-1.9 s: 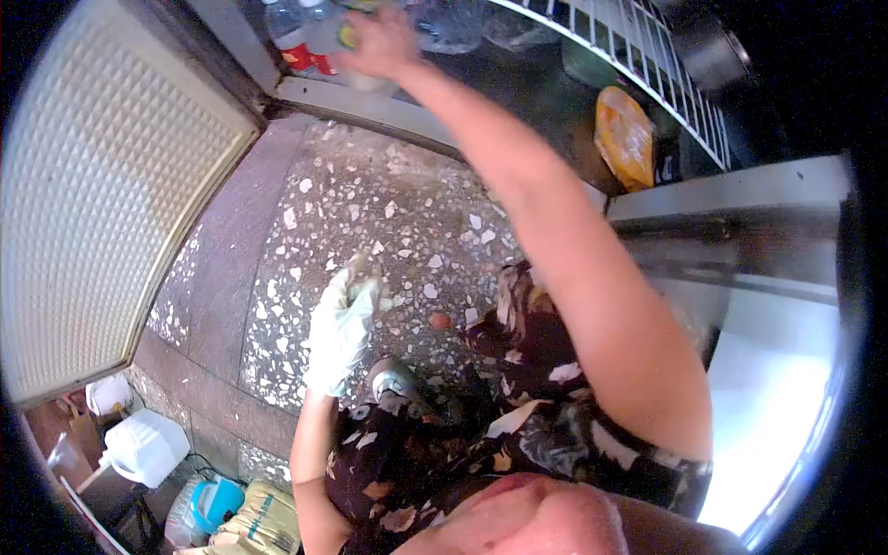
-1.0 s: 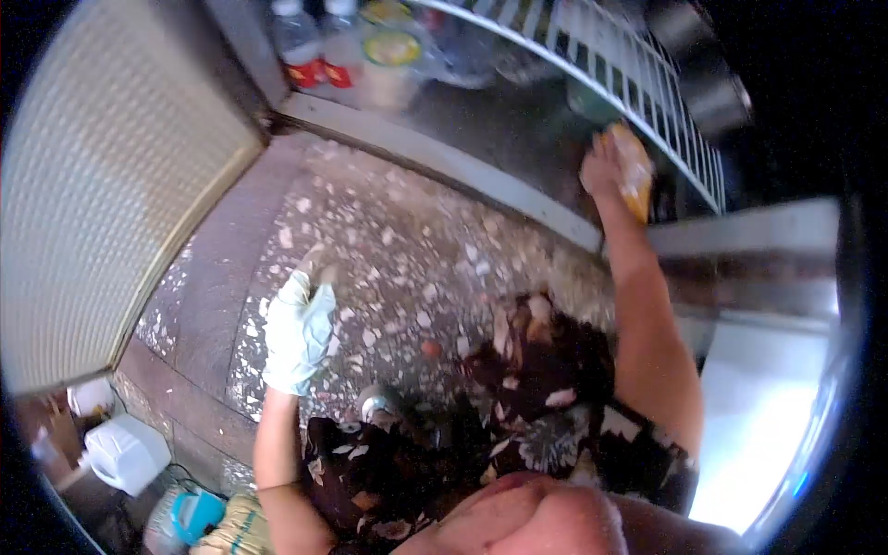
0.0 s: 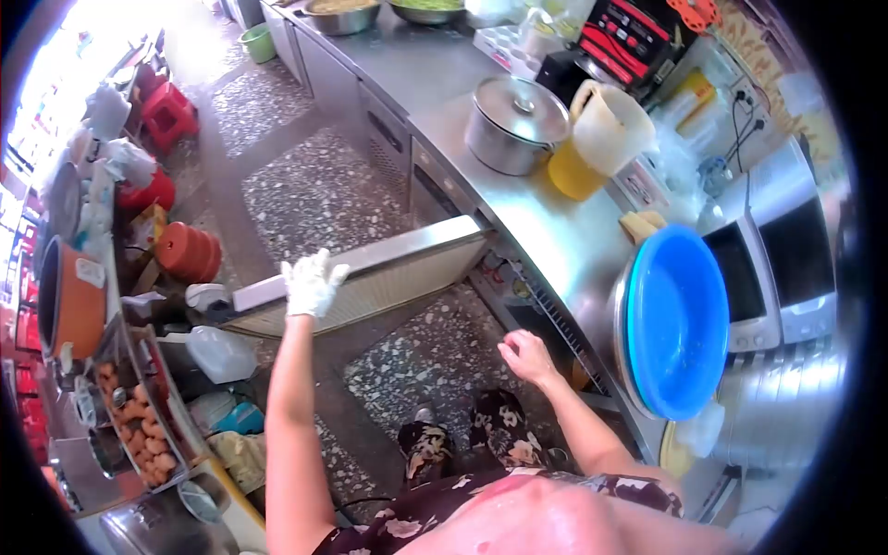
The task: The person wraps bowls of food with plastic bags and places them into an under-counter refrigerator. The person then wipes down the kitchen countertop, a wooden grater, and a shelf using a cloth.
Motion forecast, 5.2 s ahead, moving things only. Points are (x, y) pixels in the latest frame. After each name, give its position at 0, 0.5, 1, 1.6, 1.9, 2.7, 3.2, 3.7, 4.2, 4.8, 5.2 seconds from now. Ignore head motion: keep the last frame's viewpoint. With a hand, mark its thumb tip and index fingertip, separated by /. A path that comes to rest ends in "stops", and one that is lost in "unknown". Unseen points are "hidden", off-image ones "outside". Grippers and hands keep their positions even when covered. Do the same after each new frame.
steel refrigerator door with quilted lining: (368, 277) (349, 244) (345, 180) (325, 182) (296, 245) (320, 349) (331, 331) (254, 59) stops
steel bowl of chopped green vegetables: (427, 6) (427, 6) (425, 1) (421, 31) (430, 34) stops
left hand: (344, 271)/(323, 253) (347, 264)/(328, 254) (348, 266)/(329, 251) (340, 242)/(325, 234) (278, 252)/(266, 240) (316, 423)/(310, 405) (262, 317)/(263, 322) (182, 158)/(186, 163) (176, 104)/(178, 111) (133, 156)/(131, 160) (138, 168)/(133, 173)
right hand: (502, 347)/(507, 342) (427, 52)/(426, 54) (427, 10)/(427, 15) (438, 44)/(436, 45) (425, 73)/(425, 81) (345, 391)/(343, 363) (438, 437)/(428, 417) (316, 184)/(320, 188) (260, 97)/(262, 100) (210, 93)/(211, 96) (201, 112)/(202, 115)

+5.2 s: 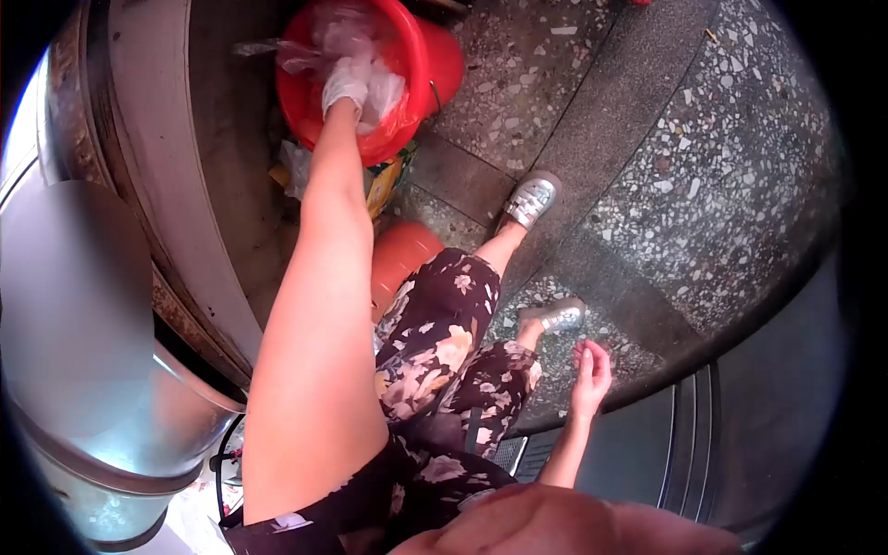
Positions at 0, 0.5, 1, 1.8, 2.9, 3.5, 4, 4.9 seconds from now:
clear plastic bag: (361, 76) (500, 236) outside (556, 542) (556, 528) (531, 550) (546, 527) (488, 536)
left hand: (365, 69)/(349, 56) (452, 214)/(515, 185) outside (555, 548)/(568, 539) (582, 515)/(587, 500) (550, 554)/(553, 545) outside/(633, 552) (498, 524)/(511, 533)
right hand: (588, 351)/(586, 344) (644, 384)/(652, 367) outside (569, 548)/(577, 554) (539, 554)/(552, 548) (527, 551)/outside (525, 537)/(524, 531) (500, 545)/(503, 540)

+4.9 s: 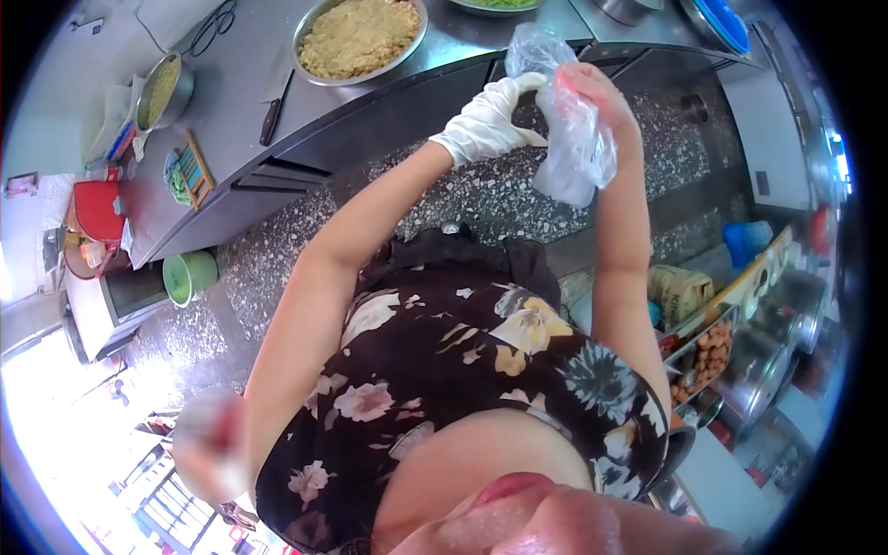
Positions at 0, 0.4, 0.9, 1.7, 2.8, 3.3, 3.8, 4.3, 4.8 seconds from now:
steel bowl of chopped green vegetables: (497, 3) (497, 3) (497, 3) (497, 3) (497, 3) (497, 3) (497, 3) outside outside
clear plastic bag: (572, 132) (532, 141) (507, 145) (499, 92) (499, 136) (505, 50) outside (474, 4) (499, 5)
left hand: (543, 138)/(539, 84) (509, 99)/(510, 98) (440, 146)/(426, 139) (408, 101)/(412, 85) (437, 100)/(449, 98) (450, 17)/(453, 22) outside outside outside
right hand: (566, 73)/(558, 81) (597, 69)/(609, 56) (510, 117)/(539, 111) (585, 81)/(576, 63) (595, 64)/(568, 90) (576, 23)/(563, 41) outside outside (556, 0)/(560, 13)

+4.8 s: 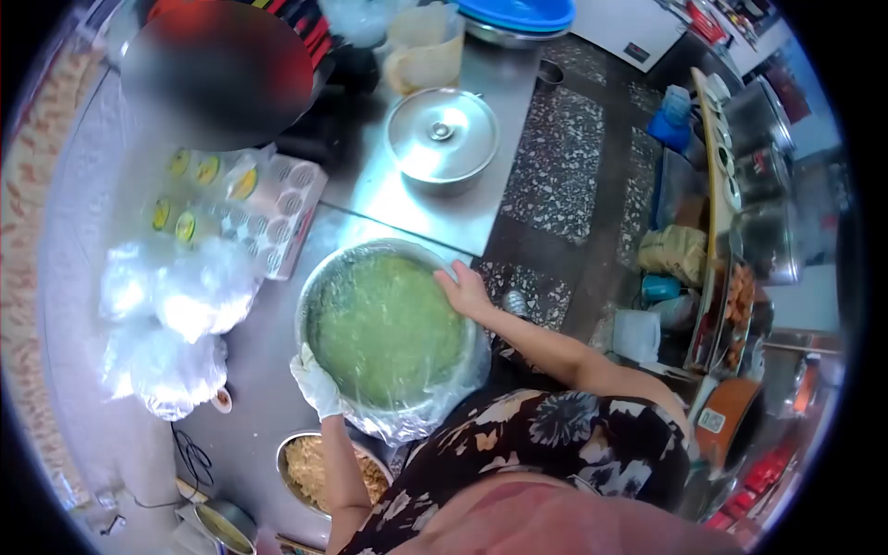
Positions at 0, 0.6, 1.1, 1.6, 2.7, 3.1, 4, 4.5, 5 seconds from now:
steel refrigerator door with quilted lining: hidden (488, 71) (488, 71) (488, 71) (582, 34) (570, 15) stops
steel bowl of chopped green vegetables: (386, 327) (608, 210) (611, 88) (581, 43) (650, 33) (566, 27) (493, 35) (482, 34) (484, 32)
clear plastic bag: (397, 358) (614, 228) (617, 92) (590, 41) (653, 23) (575, 23) (510, 51) (500, 49) (502, 47)
left hand: (296, 348)/(299, 352) (560, 158)/(547, 169) (589, 42)/(566, 35) (559, 13)/(530, 9) (625, 6)/(620, 10) (541, 15)/(536, 17) (490, 36)/(482, 38) (480, 36)/(472, 40) (482, 34)/(475, 39)
right hand: (425, 278)/(438, 278) (664, 204)/(666, 215) (657, 91)/(659, 98) (615, 36)/(617, 41) (677, 30)/(680, 34) (585, 19)/(589, 21) outside outside outside

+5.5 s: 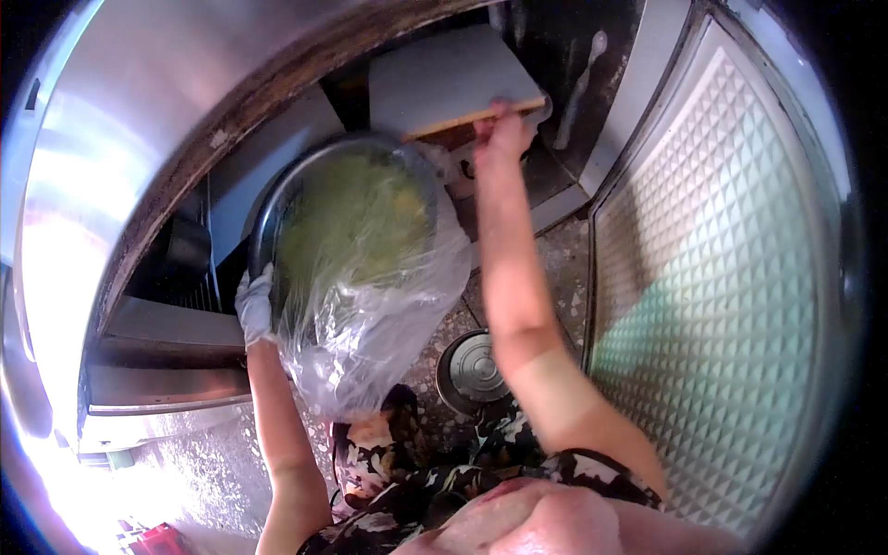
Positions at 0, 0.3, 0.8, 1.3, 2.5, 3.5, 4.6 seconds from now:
steel bowl of chopped green vegetables: (350, 230) (349, 251) (348, 254) (350, 256) (353, 254) (346, 281) (433, 61)
clear plastic bag: (364, 294) (370, 314) (374, 318) (377, 319) (382, 321) (369, 360) (453, 107)
gray board with wooden edge: (451, 83) (440, 88) (452, 85) (451, 80) (435, 93) (435, 93) hidden
left hand: (268, 270)/(264, 265) (277, 316)/(273, 304) (271, 324)/(275, 313) (274, 326)/(285, 318) (281, 320)/(286, 316) (296, 339)/(281, 340) (454, 120)/(431, 114)
right hand: (499, 101)/(499, 100) (516, 112)/(488, 105) (496, 88)/(500, 88) (497, 83)/(499, 83) (454, 166)/(470, 187) (439, 291)/(438, 266) (499, 121)/(531, 93)

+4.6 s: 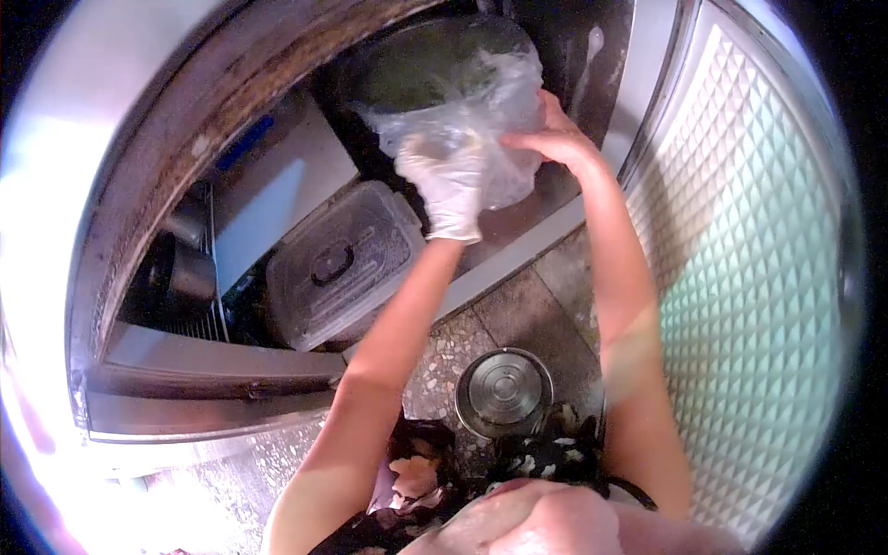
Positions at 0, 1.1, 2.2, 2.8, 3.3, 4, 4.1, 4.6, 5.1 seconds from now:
steel refrigerator door with quilted lining: hidden hidden (106, 475) (151, 518) (157, 493) stops
steel refrigerator door with quilted lining: (749, 264) (749, 264) outside hidden hidden hidden hidden hidden hidden
steel bowl of minced meat filling: hidden hidden hidden (73, 450) (73, 450) (74, 452) (76, 453) (79, 477) (84, 506)
left hand: (459, 130)/(435, 126) (433, 126)/(414, 132) (111, 472)/(120, 449) unknown
right hand: (507, 129)/(536, 99) (540, 78)/(579, 58) unknown

